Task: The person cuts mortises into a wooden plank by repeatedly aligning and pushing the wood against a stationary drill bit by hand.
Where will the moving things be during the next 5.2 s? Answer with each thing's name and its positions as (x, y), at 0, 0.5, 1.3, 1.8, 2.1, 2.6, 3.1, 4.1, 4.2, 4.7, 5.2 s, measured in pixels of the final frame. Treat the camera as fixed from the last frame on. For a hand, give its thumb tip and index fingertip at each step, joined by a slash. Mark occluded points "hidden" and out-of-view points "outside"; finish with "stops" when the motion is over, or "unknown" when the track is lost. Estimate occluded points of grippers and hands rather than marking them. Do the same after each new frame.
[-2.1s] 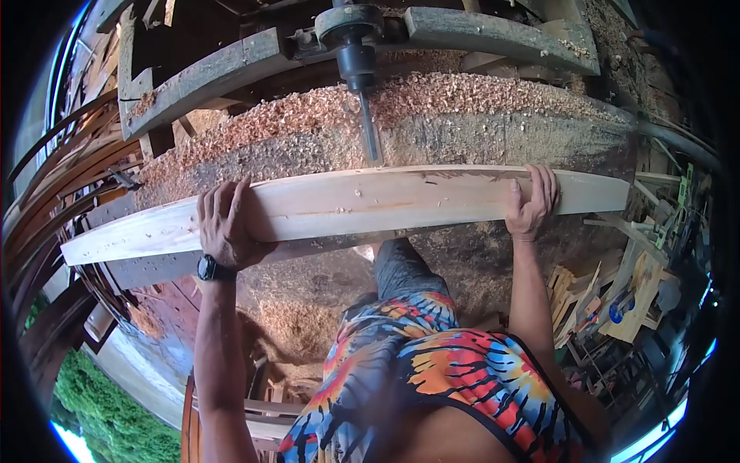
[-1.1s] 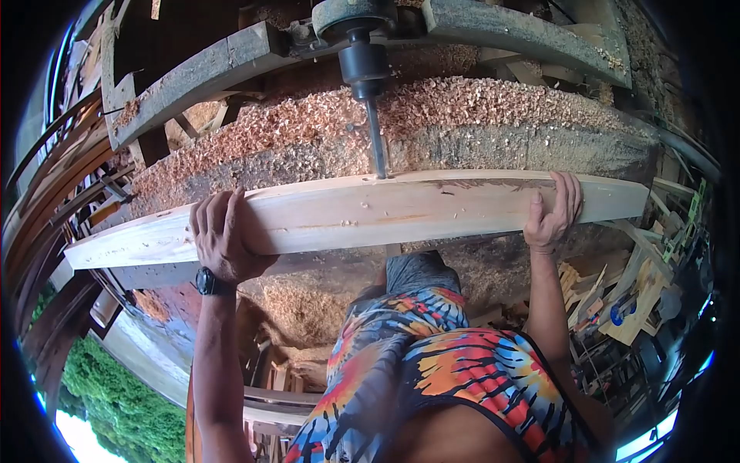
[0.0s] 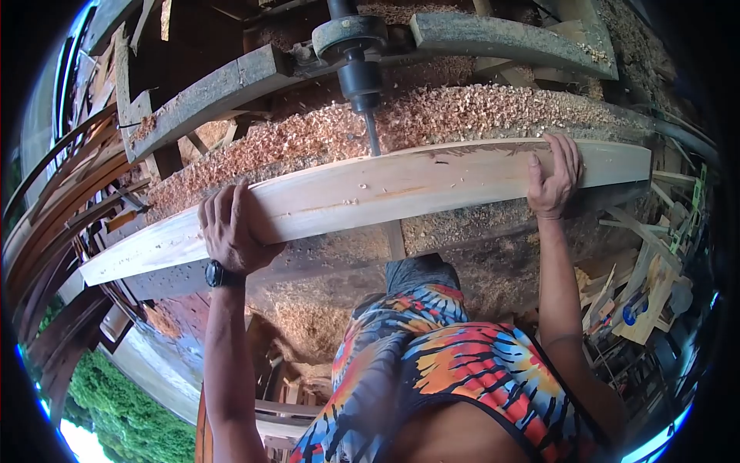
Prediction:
long pale wooden plank: (358, 193) (356, 177) (366, 233) (367, 221) (369, 221) (368, 217) (365, 211) (363, 177) (362, 176) (366, 194) (373, 215)
left hand: (273, 234)/(245, 179) (272, 226)/(241, 172) (290, 259)/(264, 208) (286, 253)/(261, 198) (286, 252)/(260, 196) (285, 251)/(258, 195) (285, 246)/(257, 190) (283, 224)/(248, 167) (283, 223)/(249, 167) (290, 236)/(255, 181) (294, 251)/(266, 195)
right hand: (530, 153)/(547, 134) (529, 132)/(545, 114) (534, 202)/(550, 180) (534, 188)/(551, 166) unknown

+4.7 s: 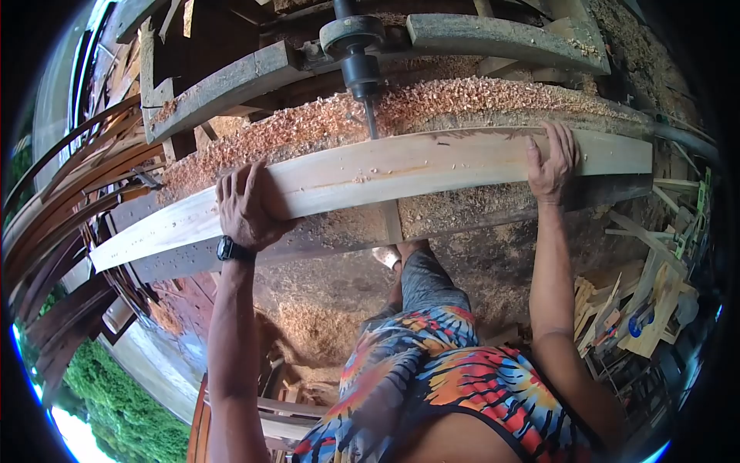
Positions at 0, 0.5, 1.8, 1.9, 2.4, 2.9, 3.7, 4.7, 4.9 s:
long pale wooden plank: (364, 174) (370, 194) (365, 158) (367, 172) (366, 174) (367, 196) (355, 157) stops
left hand: (293, 216)/(264, 159) (296, 230)/(273, 172) (283, 208)/(260, 150) (286, 219)/(264, 159) (284, 218)/(265, 157) (288, 232)/(268, 173) (276, 207)/(254, 147) (280, 210)/(259, 148) (283, 208)/(259, 149)
right hand: (526, 138)/(542, 121) (532, 167)/(546, 148) (526, 122)/(541, 104) (528, 138)/(544, 121) (530, 142)/(544, 124) (526, 172)/(543, 155) (520, 123)/(534, 105) stops

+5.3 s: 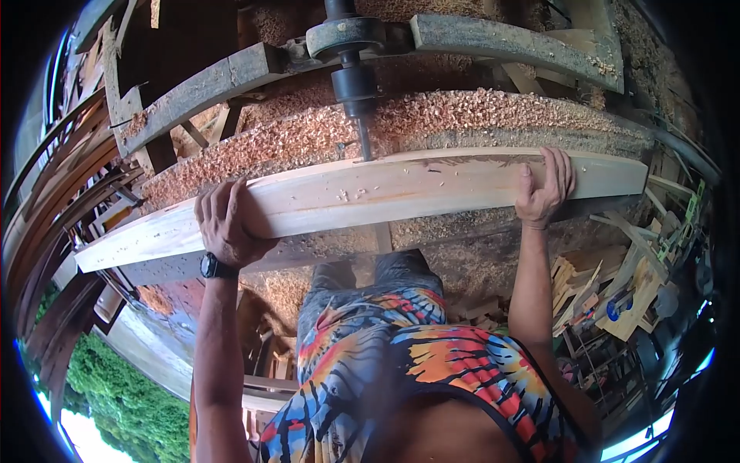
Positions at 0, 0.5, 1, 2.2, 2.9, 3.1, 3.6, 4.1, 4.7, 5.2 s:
long pale wooden plank: (351, 193) (351, 213) (349, 216) (358, 177) (360, 177) (358, 177) (342, 179) (362, 176) (344, 178) (364, 177)
left hand: (269, 228)/(244, 178) (273, 245)/(248, 193) (270, 243)/(247, 194) (275, 218)/(248, 163) (266, 219)/(246, 162) (264, 218)/(243, 162) (251, 219)/(231, 166) (270, 219)/(249, 159) (259, 221)/(232, 163) (271, 219)/(246, 159)
right hand: (522, 162)/(542, 145) (515, 188)/(537, 170) (513, 193)/(535, 175) (533, 142)/(548, 125) (539, 180)/(538, 123) (539, 180)/(536, 125) (525, 182)/(524, 125) (541, 182)/(540, 125) (527, 186)/(526, 127) (540, 183)/(537, 124)

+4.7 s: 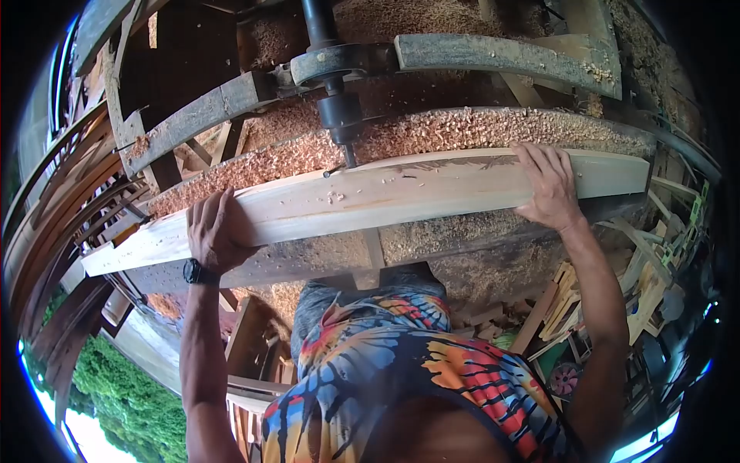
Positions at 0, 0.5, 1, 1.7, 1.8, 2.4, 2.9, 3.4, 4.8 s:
long pale wooden plank: (334, 200) (354, 199) (337, 200) (338, 199) (335, 200) (330, 262) (300, 252) (306, 251) (303, 238)
left hand: (258, 239)/(230, 187) (269, 237)/(243, 183) (258, 242)/(232, 187) (255, 237)/(229, 188) (255, 237)/(229, 186) (228, 279)/(211, 242) (231, 287)/(207, 254) (293, 277)/(256, 230) (273, 255)/(252, 218)
right hand: (519, 201)/(516, 143) (533, 197)/(528, 139) (518, 200)/(515, 141) (516, 198)/(513, 140) (515, 199)/(514, 140) (521, 260)/(541, 219) (565, 248)/(591, 209) (588, 205)/(595, 200) (585, 183)/(594, 181)

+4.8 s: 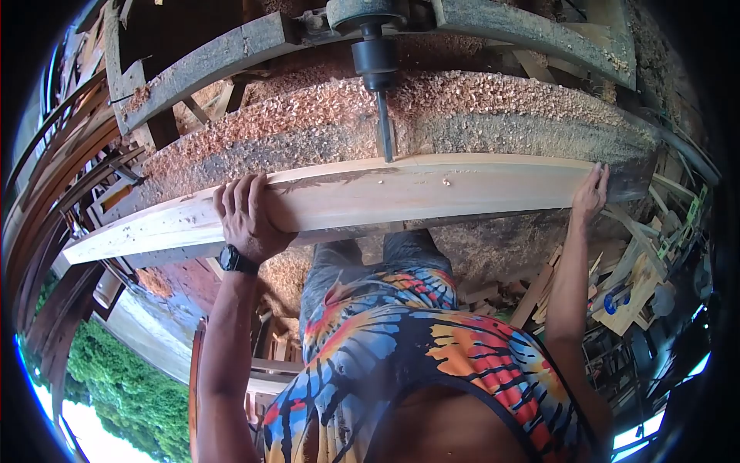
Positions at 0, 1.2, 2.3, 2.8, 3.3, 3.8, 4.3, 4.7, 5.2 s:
long pale wooden plank: (318, 197) (319, 174) (322, 165) (318, 206) (316, 203) stops
left hand: (283, 216)/(264, 172) (290, 202)/(260, 158) (293, 203)/(259, 153) (276, 226)/(250, 183) (267, 221)/(242, 178) (268, 221)/(245, 180) (275, 220)/(249, 177) stops
right hand: (598, 163)/(605, 163) (601, 132)/(606, 128) (601, 128)/(599, 127) (587, 171)/(588, 168) (585, 171)/(589, 168) (585, 169)/(590, 166) (590, 166)/(592, 164) stops

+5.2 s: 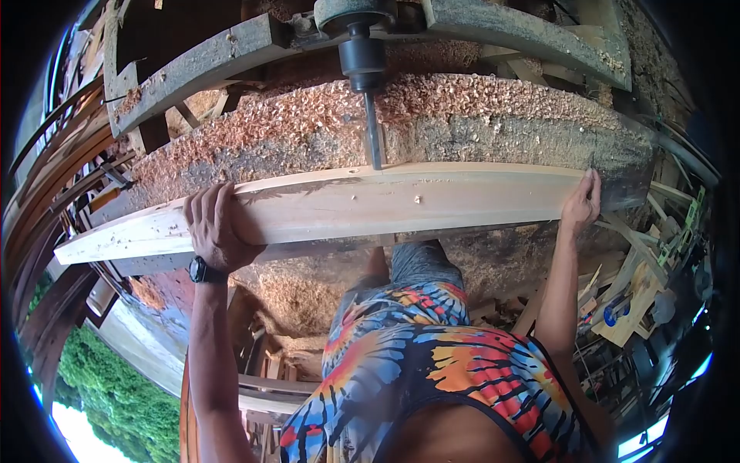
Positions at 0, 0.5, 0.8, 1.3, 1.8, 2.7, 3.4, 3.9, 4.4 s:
long pale wooden plank: (303, 208) (302, 207) (302, 200) (299, 184) (297, 170) (303, 206) (304, 214) (310, 215) (309, 207)
left hand: (255, 228)/(232, 181) (256, 228)/(231, 180) (254, 226)/(229, 175) (255, 214)/(223, 164) (255, 205)/(218, 149) (259, 231)/(230, 178) (260, 233)/(235, 182) (263, 234)/(239, 183) (259, 228)/(236, 179)
right hand: (590, 171)/(591, 169) (590, 169)/(592, 168) (591, 162)/(593, 161) (591, 147)/(595, 146) (593, 130)/(596, 130) (584, 176)/(585, 173) (585, 188)/(587, 186) (588, 188)/(589, 184) (590, 177)/(593, 173)

